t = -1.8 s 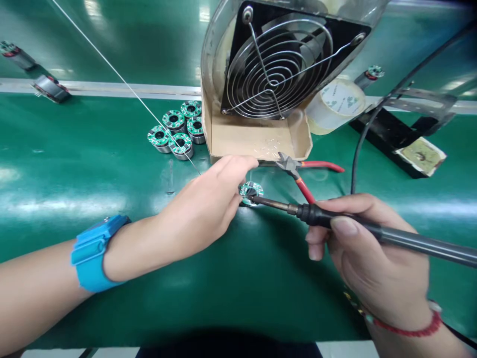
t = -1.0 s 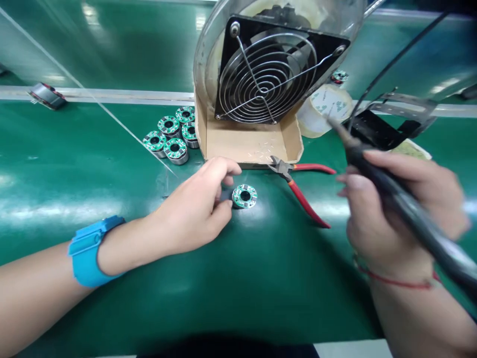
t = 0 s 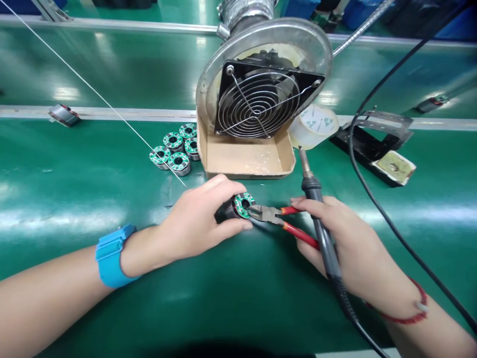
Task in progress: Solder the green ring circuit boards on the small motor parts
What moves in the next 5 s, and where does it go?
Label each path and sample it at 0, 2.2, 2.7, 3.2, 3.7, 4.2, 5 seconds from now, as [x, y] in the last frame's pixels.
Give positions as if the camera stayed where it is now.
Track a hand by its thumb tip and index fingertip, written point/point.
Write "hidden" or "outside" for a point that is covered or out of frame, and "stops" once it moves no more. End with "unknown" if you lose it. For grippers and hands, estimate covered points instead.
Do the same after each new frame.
soldering iron: [319, 219] hidden hidden [388, 196] [386, 223] [325, 216] [265, 231]
red-handled cutters: [282, 219] [305, 178] stops
solder wire: [101, 97] [101, 97] [101, 97] [101, 97] [101, 97] [101, 97] [79, 92]
motor part with green ring board: [240, 207] [68, 42] stops
motor part with green ring board: hidden hidden hidden [189, 135] [258, 221] [260, 232] [242, 199]
left hand: [244, 219]/[244, 197] [187, 98]/[188, 92] [242, 89]/[240, 88] [201, 153]/[204, 125] [274, 254]/[276, 215] [260, 252]/[265, 220] [229, 228]/[241, 174]

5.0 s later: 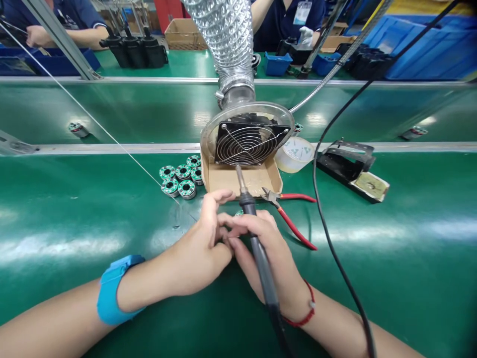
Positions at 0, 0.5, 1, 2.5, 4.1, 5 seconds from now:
soldering iron: [256, 244] [325, 260] [328, 256] [340, 212] [360, 242] [297, 234]
red-handled cutters: [283, 205] [283, 205] [283, 205] [283, 205] [283, 205] [273, 234]
solder wire: [104, 131] [114, 117] [128, 139] [115, 128] stops
left hand: [229, 244]/[237, 198] [222, 222]/[227, 230] [222, 224]/[226, 232] [238, 232]/[241, 210] [235, 225]/[247, 209] [241, 235]/[235, 218]
right hand: [238, 235]/[228, 222] [291, 243]/[289, 230] [296, 238]/[292, 237] [311, 198]/[313, 183] [326, 234]/[337, 205] [282, 240]/[272, 228]

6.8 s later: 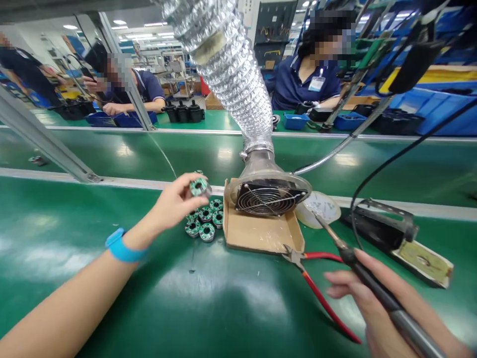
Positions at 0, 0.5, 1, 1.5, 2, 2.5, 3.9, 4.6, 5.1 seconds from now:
soldering iron: [376, 288] [323, 320] [287, 302] [345, 346] outside outside [355, 278] [376, 329] [364, 353]
solder wire: [164, 154] [164, 154] [164, 154] [166, 162] [175, 176] [180, 181] [169, 193] hidden hidden
motor part with green ring board: [195, 182] [178, 192] [178, 192] [178, 192] [178, 192] [178, 192] [178, 192] hidden hidden
motor part with green ring board: [199, 187] [262, 314] [256, 291] [256, 281] stops
motor part with green ring board: [313, 210] [313, 210] [313, 210] [313, 210] [313, 210] [313, 210] [313, 210] [224, 203] [192, 201]
left hand: [208, 199]/[207, 183] outside/[273, 316] [254, 308]/[255, 287] [232, 273]/[240, 284] [236, 274]/[243, 285] [242, 276]/[245, 287] [242, 275]/[245, 265] unknown
right hand: [342, 269]/[336, 253] [277, 293]/[271, 259] [256, 296]/[265, 259] [295, 306]/[287, 281] [306, 329]/[308, 325] [297, 349]/[304, 343] [332, 264]/[329, 245] [353, 311]/[350, 300] [339, 337]/[323, 309]

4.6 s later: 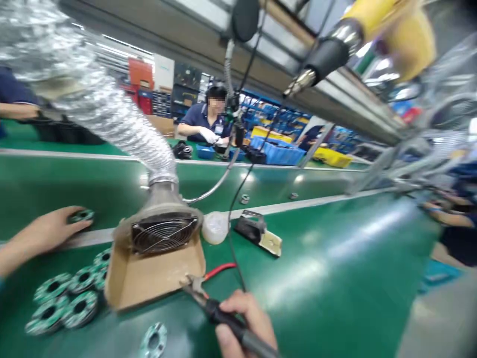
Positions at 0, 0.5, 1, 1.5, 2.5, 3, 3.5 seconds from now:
soldering iron: [235, 326] outside outside outside [228, 288] [215, 330] [218, 327]
red-handled cutters: [205, 283] [205, 283] [205, 283] [205, 283] [208, 286] [186, 353] [194, 332]
motor part with green ring board: [154, 341] [154, 341] [154, 341] [151, 341] [135, 356] outside outside
motor part with green ring board: [80, 250] [61, 261] stops
right hand: [223, 320]/[223, 309] outside/[202, 336] [202, 356]/[204, 357] outside [208, 314]/[216, 269] [203, 355]/[195, 333] [201, 336]/[200, 318]

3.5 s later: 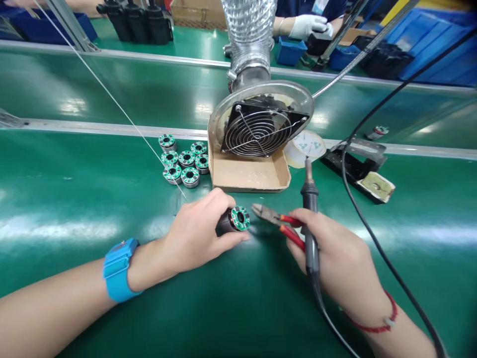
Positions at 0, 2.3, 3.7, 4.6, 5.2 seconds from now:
soldering iron: [311, 227] [366, 238] [318, 239] [316, 249] [319, 236]
red-handled cutters: [282, 222] [291, 197] stops
motor part with green ring board: [235, 220] [50, 93] stops
motor part with green ring board: hidden [204, 209] [238, 233] [240, 221] [246, 241]
left hand: [242, 227]/[231, 214] [239, 222]/[242, 199] [247, 245]/[250, 230] [249, 232]/[254, 215] [254, 251]/[261, 236]
right hand: [289, 227]/[287, 215] [329, 214]/[309, 191] [271, 225]/[279, 192] [272, 220]/[277, 191] [267, 223]/[262, 188]

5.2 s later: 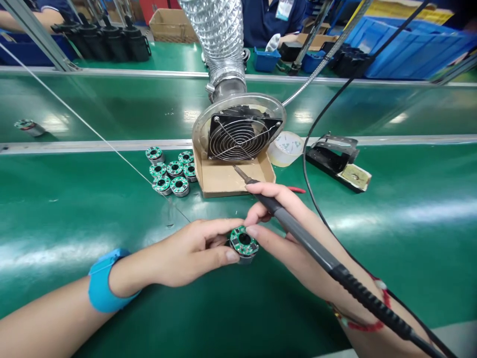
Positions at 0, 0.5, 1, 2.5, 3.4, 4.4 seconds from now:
soldering iron: [298, 231] [283, 235] [259, 233] [311, 262] [314, 249] [325, 245]
solder wire: [101, 137] [101, 137] [101, 137] [145, 138] [138, 146] [117, 147]
motor part with green ring board: [244, 243] [240, 242] [235, 222] stops
left hand: [243, 252]/[251, 237] [245, 255]/[245, 250] [229, 230]/[234, 212] [217, 221]/[228, 213] [218, 220]/[228, 216] [229, 228]/[236, 216]
right hand: [253, 223]/[245, 191] [249, 221]/[237, 196] [240, 227]/[237, 199] [273, 247]/[277, 243] [279, 237]/[280, 233] [299, 235]/[296, 229]

